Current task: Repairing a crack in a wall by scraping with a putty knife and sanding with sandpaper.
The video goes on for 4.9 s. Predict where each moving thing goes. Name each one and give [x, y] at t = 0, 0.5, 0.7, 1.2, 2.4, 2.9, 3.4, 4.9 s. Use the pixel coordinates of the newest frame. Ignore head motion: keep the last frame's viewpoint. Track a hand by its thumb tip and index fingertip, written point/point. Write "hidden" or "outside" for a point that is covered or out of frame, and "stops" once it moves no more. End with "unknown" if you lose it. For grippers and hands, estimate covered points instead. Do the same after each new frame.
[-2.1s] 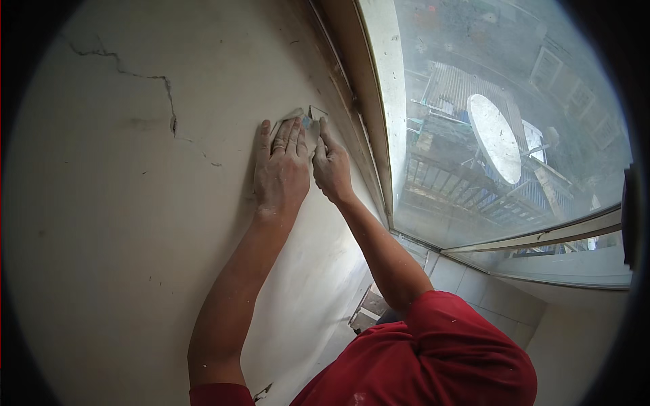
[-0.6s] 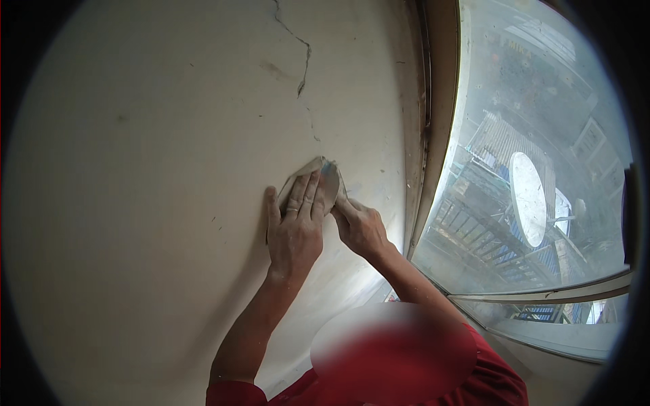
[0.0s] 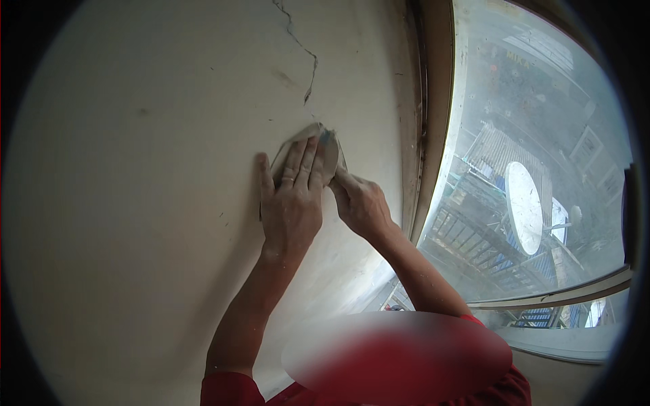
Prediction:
putty knife with wooden handle: [340, 162] [314, 21] [348, 180] [326, 31] [345, 181] [347, 168] [323, 27] [359, 116]
sandpaper sheet with blue print: [309, 154] [264, 20] [320, 179] [286, 27] [324, 189] [322, 175] [281, 27] [324, 114]
left hand: [310, 182]/[318, 152] [274, 43]/[278, 9] [323, 202]/[326, 175] [295, 50]/[300, 18] [330, 210]/[332, 184] [330, 200]/[331, 169] [294, 49]/[297, 16] [333, 137]/[340, 104]
right hand: [330, 183]/[327, 161] [308, 58]/[300, 54] [341, 200]/[338, 184] [317, 60]/[311, 46] [341, 208]/[337, 181] [346, 194]/[340, 169] [319, 56]/[312, 32] [351, 139]/[346, 117]

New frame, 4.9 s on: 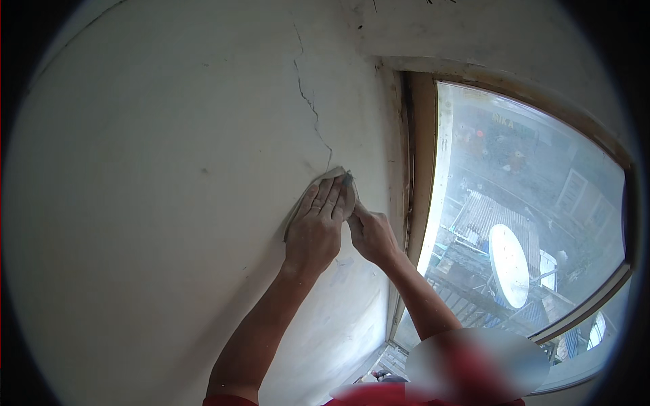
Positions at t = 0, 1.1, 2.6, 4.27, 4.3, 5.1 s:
putty knife with wooden handle: [354, 197] [340, 162] [306, 175] [348, 285] [348, 285] [350, 269]
sandpaper sheet with blue print: [327, 195] [319, 178] [293, 209] [341, 298] [340, 303] [345, 286]
left hand: [333, 215]/[340, 187] [326, 201]/[328, 172] [296, 225]/[299, 201] [342, 309]/[352, 294] [341, 315]/[351, 300] [350, 301]/[356, 283]
right hand: [347, 217]/[344, 197] [339, 199]/[332, 178] [312, 221]/[300, 174] [328, 314]/[331, 311] [328, 319]/[330, 315] [338, 301]/[338, 299]

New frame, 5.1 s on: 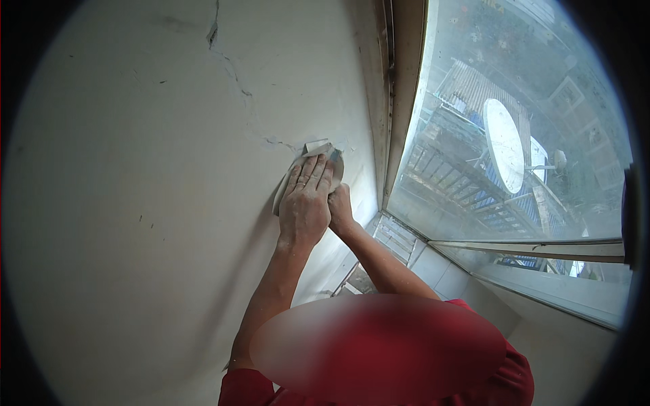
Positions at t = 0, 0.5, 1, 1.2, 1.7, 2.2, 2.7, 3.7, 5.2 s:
putty knife with wooden handle: [319, 146] [312, 141] [305, 136] [309, 140] [294, 118] [278, 101] [260, 82] [210, 94] [331, 217]
sandpaper sheet with blue print: [316, 171] [315, 180] [307, 165] [310, 171] [296, 154] outside [264, 124] [209, 150] [347, 232]
left hand: [325, 188]/[330, 163] [319, 200]/[322, 172] [314, 188]/[314, 155] [313, 191]/[315, 162] [303, 175]/[303, 142] [216, 22]/outside [274, 154]/[266, 116] [221, 177]/[210, 135] [333, 230]/[343, 221]
right hand: [310, 189]/[311, 186] [313, 189]/[313, 180] [306, 173]/[308, 157] [311, 182]/[313, 165] [300, 165]/[301, 146] [244, 23]/[255, 26] [278, 137]/[273, 121] [249, 146]/[237, 141] [341, 234]/[344, 205]

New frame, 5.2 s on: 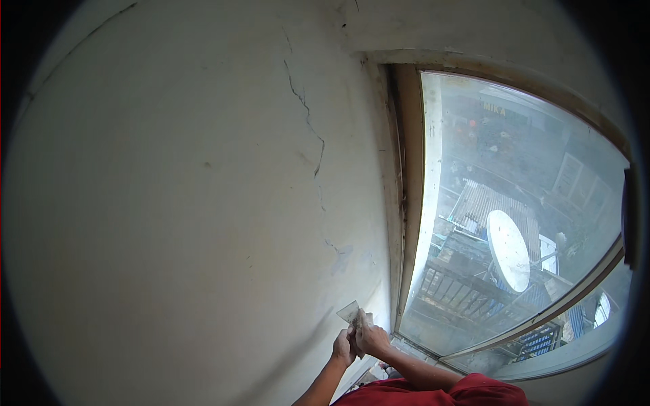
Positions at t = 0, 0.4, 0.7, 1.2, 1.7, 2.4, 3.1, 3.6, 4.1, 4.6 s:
putty knife with wooden handle: [351, 318] [342, 330] [333, 345] [331, 346] [326, 320] [317, 317] [286, 324] [290, 294] [272, 275] [279, 289]
sandpaper sheet with blue print: [364, 331] [354, 328] [343, 342] [341, 344] [342, 309] [381, 298] [357, 284] [285, 206] [273, 224] [272, 252]
left hand: [352, 328]/[361, 322] [342, 328]/[350, 333] [335, 344]/[337, 354] [334, 345]/[336, 356] [328, 323]/[339, 323] [315, 325]/[328, 329] [283, 334]/[298, 335] [293, 304]/[301, 311] [275, 282]/[286, 291] [283, 294]/[294, 303]
right hand: [358, 332]/[363, 309] [350, 282]/[364, 256] [326, 134]/[338, 104] [305, 174]/[310, 141] [360, 285]/[353, 280] [383, 283]/[377, 285] [370, 272]/[359, 267] [290, 220]/[273, 198] [272, 243]/[258, 222] [273, 269]/[257, 257]

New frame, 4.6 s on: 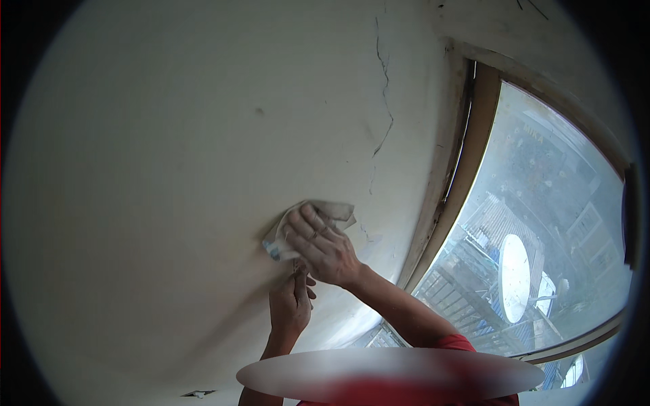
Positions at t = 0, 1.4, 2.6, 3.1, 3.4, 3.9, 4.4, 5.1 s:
putty knife with wooden handle: [299, 266] [348, 163] [223, 294] [198, 295] [196, 297] [198, 300] [199, 306] [200, 298]
sandpaper sheet with blue print: [305, 226] [393, 147] [238, 199] [312, 79] [278, 107] [289, 182] [325, 163] [230, 130]
left hand: [302, 273]/[311, 284] [355, 173]/[372, 189] [223, 307]/[205, 299] [206, 310]/[181, 287] [210, 310]/[182, 287] [212, 316]/[181, 292] [212, 319]/[183, 295] [207, 313]/[182, 287]
right hand: [301, 245]/[286, 229] [396, 163]/[391, 140] [249, 205]/[218, 192] [294, 117]/[281, 83] [271, 138]/[251, 105] [276, 197]/[258, 167] [326, 183]/[324, 157] [257, 144]/[233, 113]

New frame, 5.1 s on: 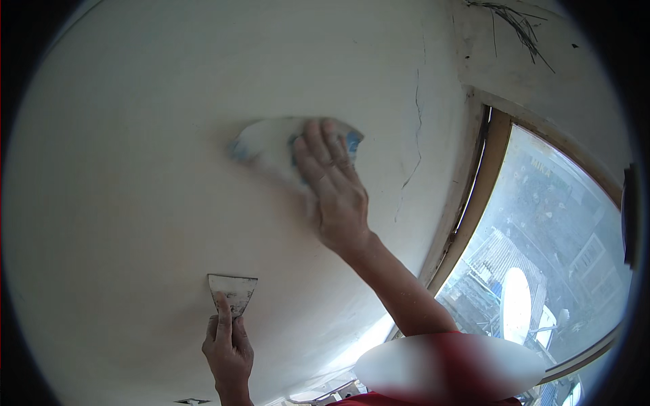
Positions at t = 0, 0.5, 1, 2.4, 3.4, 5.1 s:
putty knife with wooden handle: [233, 302] [246, 299] [250, 304] [273, 296] [244, 305] [230, 323]
sandpaper sheet with blue print: [292, 152] [248, 197] [280, 163] [252, 180] [348, 174] [279, 308]
left hand: [236, 318]/[217, 291] [252, 316]/[236, 286] [254, 323]/[237, 293] [275, 315]/[264, 283] [249, 322]/[236, 289] [229, 337]/[215, 311]
right hand: [314, 168]/[297, 137] [281, 199]/[258, 179] [303, 181]/[291, 150] [282, 199]/[268, 167] [366, 192]/[371, 164] [310, 282]/[302, 268]

